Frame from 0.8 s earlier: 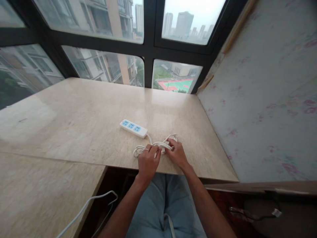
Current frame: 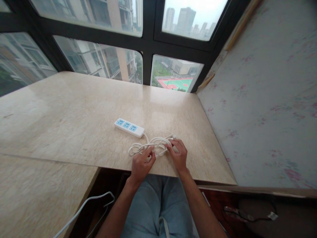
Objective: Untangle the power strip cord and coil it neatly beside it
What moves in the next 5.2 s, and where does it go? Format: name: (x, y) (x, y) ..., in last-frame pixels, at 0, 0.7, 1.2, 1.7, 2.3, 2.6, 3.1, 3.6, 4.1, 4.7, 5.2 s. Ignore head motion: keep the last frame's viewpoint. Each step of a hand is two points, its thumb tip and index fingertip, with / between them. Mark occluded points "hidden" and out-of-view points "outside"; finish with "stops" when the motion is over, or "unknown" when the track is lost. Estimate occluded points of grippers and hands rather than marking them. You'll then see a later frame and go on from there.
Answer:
left hand: (154, 154)/(155, 148) (157, 157)/(157, 150) (155, 155)/(157, 152) (148, 157)/(151, 158) (141, 154)/(147, 155) (140, 155)/(144, 150) (135, 153)/(135, 149) (135, 153)/(133, 154) (134, 154)/(133, 153) (144, 161)/(144, 160) (138, 155)/(141, 150)
right hand: (167, 145)/(168, 145) (169, 144)/(169, 142) (170, 145)/(170, 144) (174, 142)/(174, 144) (177, 140)/(177, 140) (178, 140)/(177, 140) (180, 141)/(182, 137) (179, 140)/(179, 138) (176, 142)/(177, 138) (176, 146)/(178, 138) (172, 151)/(172, 144)

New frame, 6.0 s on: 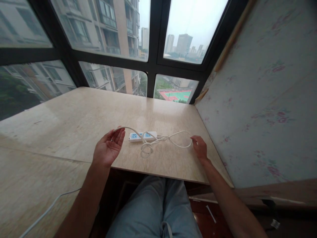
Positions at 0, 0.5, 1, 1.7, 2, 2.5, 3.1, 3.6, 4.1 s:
white power strip with blue sockets and cord: (143, 136) (144, 134) (144, 135) (143, 135) (137, 136) (124, 135) (117, 132) (107, 129) (111, 129)
left hand: (113, 134)/(115, 129) (147, 138)/(150, 137) (184, 142)/(183, 142) (154, 142)/(153, 132) (152, 145)/(147, 135) (138, 137)/(135, 132) (130, 136)/(128, 131) (119, 134)/(119, 128) (144, 132)/(143, 124)
right hand: (194, 140)/(190, 139) (178, 144)/(177, 138) (190, 148)/(185, 148) (207, 133)/(204, 134) (211, 129)/(208, 129) (208, 128)/(204, 128) (199, 130)/(197, 131) (191, 140)/(192, 139) (197, 134)/(190, 133)

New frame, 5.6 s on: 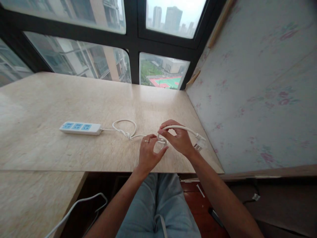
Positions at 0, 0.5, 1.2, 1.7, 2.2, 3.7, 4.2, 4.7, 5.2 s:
white power strip with blue sockets and cord: (81, 128) (81, 127) (82, 127) (80, 128) (84, 127) (86, 128) stops
left hand: (165, 146)/(160, 140) (156, 142)/(154, 143) (151, 138)/(151, 142) (153, 137)/(153, 140) (161, 134)/(159, 136) (166, 149)/(168, 147) (165, 150)/(165, 150) (166, 149)/(164, 150) (159, 146)/(159, 146)
right hand: (160, 132)/(161, 130) (148, 135)/(144, 137) (144, 132)/(146, 132) (165, 134)/(162, 126) (175, 136)/(174, 125) (169, 146)/(169, 133) (169, 147)/(167, 134) (169, 146)/(167, 133) (173, 143)/(175, 132)

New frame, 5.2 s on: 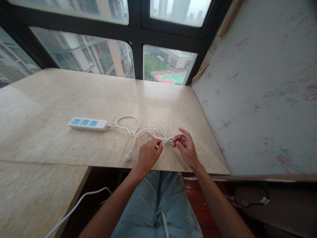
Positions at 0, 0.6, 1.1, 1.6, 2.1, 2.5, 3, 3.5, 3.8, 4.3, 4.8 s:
left hand: (162, 144)/(162, 144) (156, 143)/(156, 143) (155, 143)/(153, 146) (155, 144)/(154, 149) (157, 147)/(156, 144) (156, 145)/(156, 148) (155, 145)/(155, 145) (156, 140)/(154, 135) (162, 130)/(161, 131) (159, 129)/(158, 130) (159, 133)/(158, 134)
right hand: (177, 141)/(179, 129) (174, 139)/(178, 125) (171, 131)/(170, 121) (165, 133)/(163, 131) (166, 140)/(160, 140) (160, 140)/(161, 142) (160, 143)/(159, 142) (162, 138)/(162, 133) (166, 134)/(165, 129) (175, 132)/(174, 130) (186, 133)/(184, 130)

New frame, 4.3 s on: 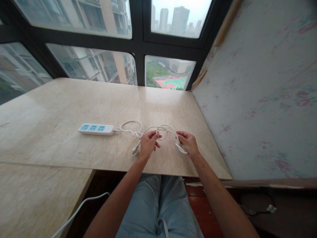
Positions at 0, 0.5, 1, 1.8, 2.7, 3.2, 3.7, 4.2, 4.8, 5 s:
left hand: (160, 134)/(159, 134) (160, 137)/(159, 138) (160, 137)/(160, 138) (159, 137)/(159, 138) (158, 140)/(159, 142) (159, 141)/(160, 143) (157, 139)/(158, 141) (154, 139)/(152, 135) (133, 133)/(135, 132) (127, 131)/(127, 131)
right hand: (176, 136)/(174, 134) (186, 137)/(185, 135) (177, 134)/(174, 129) (187, 130)/(189, 129) (182, 137)/(182, 130) (178, 135)/(178, 133) (189, 132)/(190, 132) (211, 123)/(214, 123) (212, 125)/(216, 124) (214, 125)/(218, 125)

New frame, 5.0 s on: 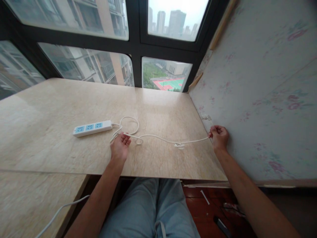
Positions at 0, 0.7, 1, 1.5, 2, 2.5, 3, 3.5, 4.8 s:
white power strip with blue sockets and cord: (93, 128) (86, 128) (84, 128) (82, 129) (84, 128) (86, 128) stops
left hand: (123, 133)/(124, 134) (101, 144)/(96, 138) (97, 145)/(94, 139) (104, 148)/(102, 148) (142, 160)/(139, 155) (163, 144)/(165, 138) (164, 143)/(163, 138) (164, 141)/(163, 137) (157, 140)/(161, 139)

